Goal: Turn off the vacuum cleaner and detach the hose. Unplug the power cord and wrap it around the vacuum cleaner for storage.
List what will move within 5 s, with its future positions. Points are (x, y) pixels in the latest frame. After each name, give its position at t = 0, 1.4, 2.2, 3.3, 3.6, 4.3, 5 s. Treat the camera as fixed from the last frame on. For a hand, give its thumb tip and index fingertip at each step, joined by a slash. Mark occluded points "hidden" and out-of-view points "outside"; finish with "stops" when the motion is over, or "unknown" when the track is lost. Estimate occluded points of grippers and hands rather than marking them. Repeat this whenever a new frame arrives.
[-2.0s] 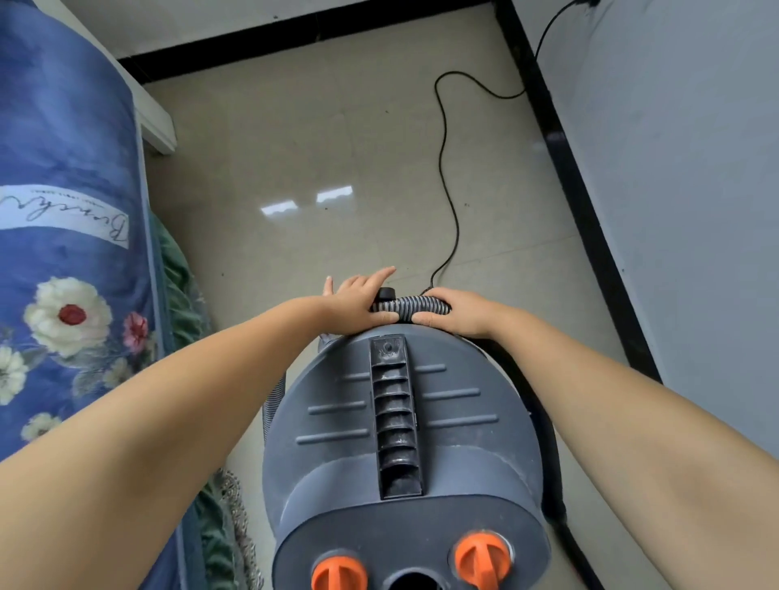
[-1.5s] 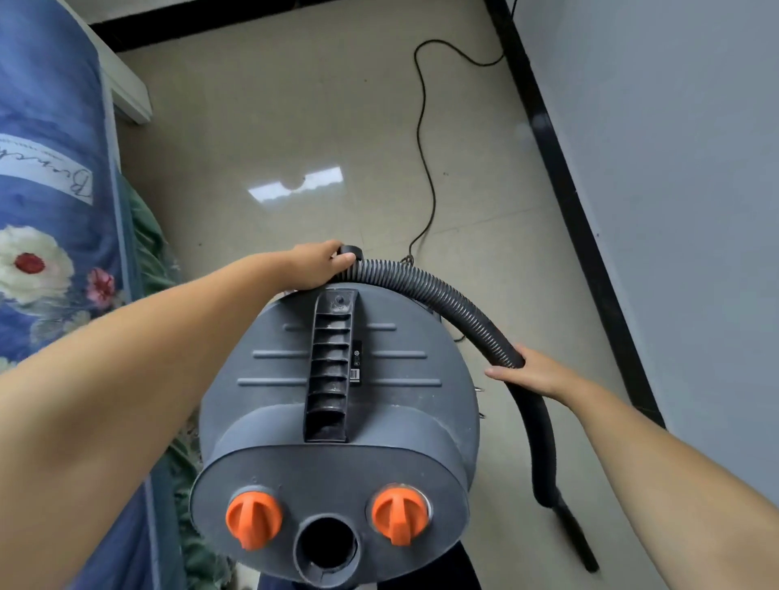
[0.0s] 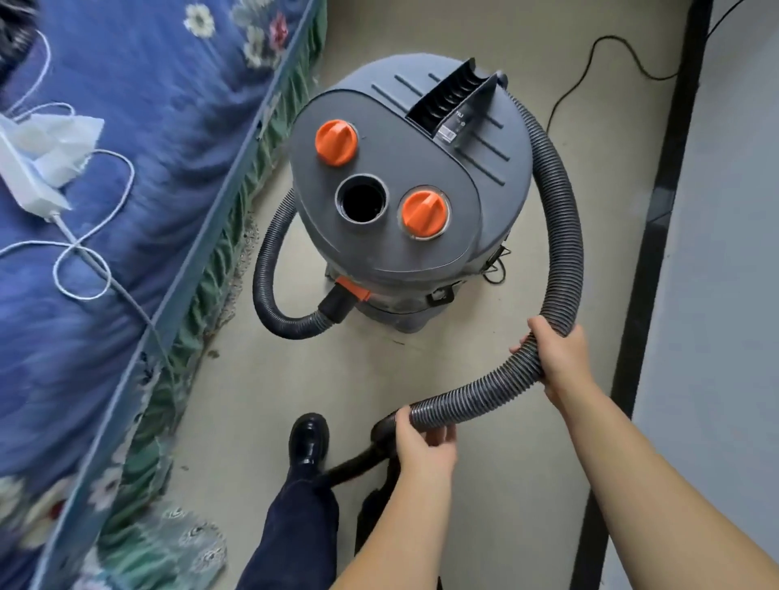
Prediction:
gray ribbed vacuum hose: (560, 213) (562, 236) (546, 279) (493, 103) stops
left hand: (420, 398)/(424, 405) (280, 310)/(279, 321) (305, 306)/(297, 295) outside outside outside outside
right hand: (530, 322)/(538, 322) (362, 395)/(366, 363) (338, 328)/(334, 296) outside outside outside outside

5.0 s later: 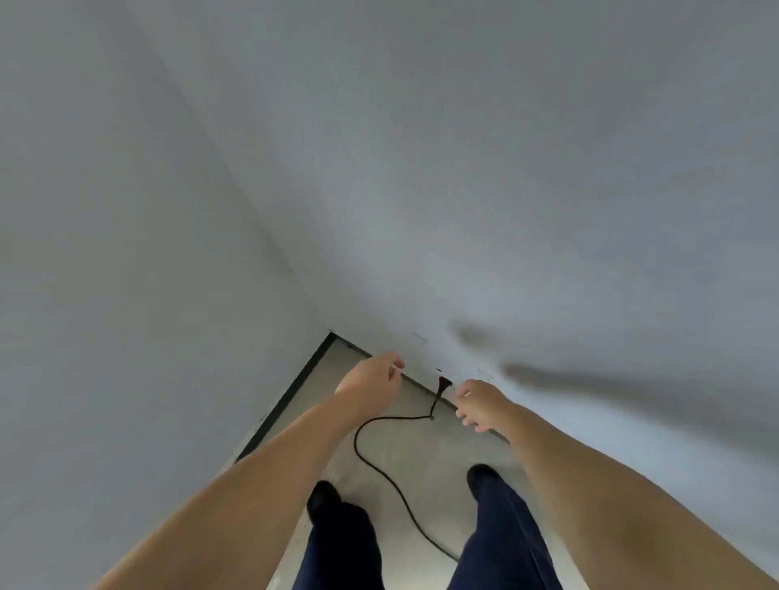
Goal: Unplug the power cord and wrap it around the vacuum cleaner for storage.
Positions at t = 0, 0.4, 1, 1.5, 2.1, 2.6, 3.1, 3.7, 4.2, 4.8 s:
black power cord with plug: (383, 474) (383, 474) (359, 443) (357, 469) (355, 565) outside outside outside hidden hidden
left hand: (393, 367)/(401, 363) (406, 382)/(417, 383) (419, 353)/(448, 363) (399, 421)/(421, 418) (441, 513)/(399, 527) outside unknown
right hand: (460, 404)/(458, 407) (442, 420)/(435, 425) (447, 389)/(434, 391) (439, 436)/(428, 431) outside unknown

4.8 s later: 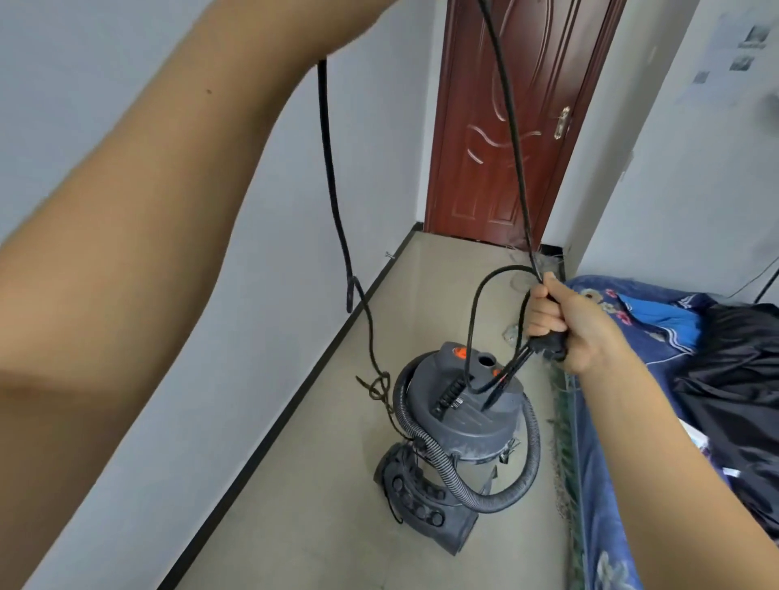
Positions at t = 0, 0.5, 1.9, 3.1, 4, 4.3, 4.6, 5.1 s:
black power cord with plug: (517, 182) (491, 317) (486, 376) (487, 422) (468, 426) (472, 416) (463, 395) (495, 448)
left hand: (387, 15)/(389, 5) (293, 339)/(277, 363) (481, 346)/(474, 354) (479, 396)/(478, 395) (450, 397)/(451, 392) (446, 393)/(446, 387) (433, 374)/(434, 365) (466, 402)/(465, 376)
right hand: (543, 271)/(542, 292) (688, 307)/(731, 305) (477, 336)/(463, 357) (473, 413)/(472, 414) (453, 400)/(460, 401) (463, 402)/(468, 399) (479, 394)/(491, 382) (482, 383)/(484, 363)

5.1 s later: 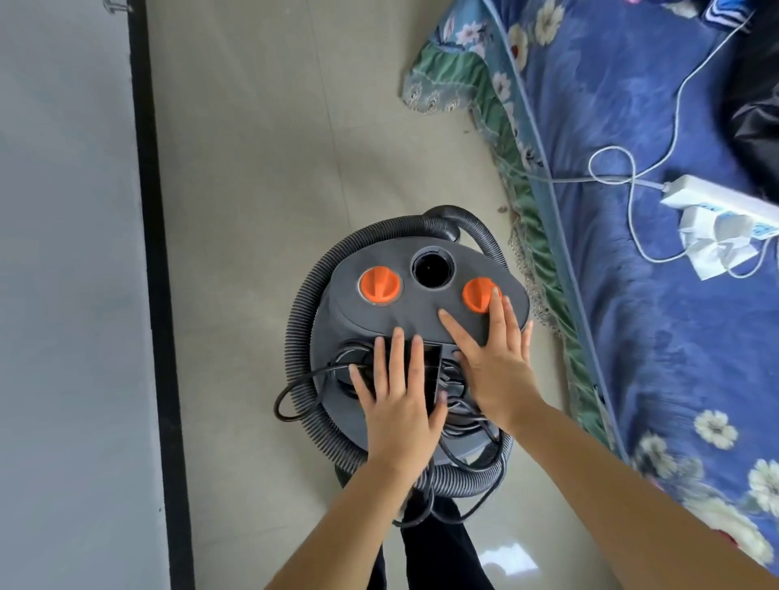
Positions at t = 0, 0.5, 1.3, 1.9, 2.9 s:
gray canister vacuum cleaner with orange knobs: (414, 331) (372, 228) (346, 60) outside outside
left hand: (446, 406)/(419, 347) (390, 231)/(383, 188) outside outside outside
right hand: (458, 346)/(447, 303) (410, 188)/(390, 148) outside outside outside

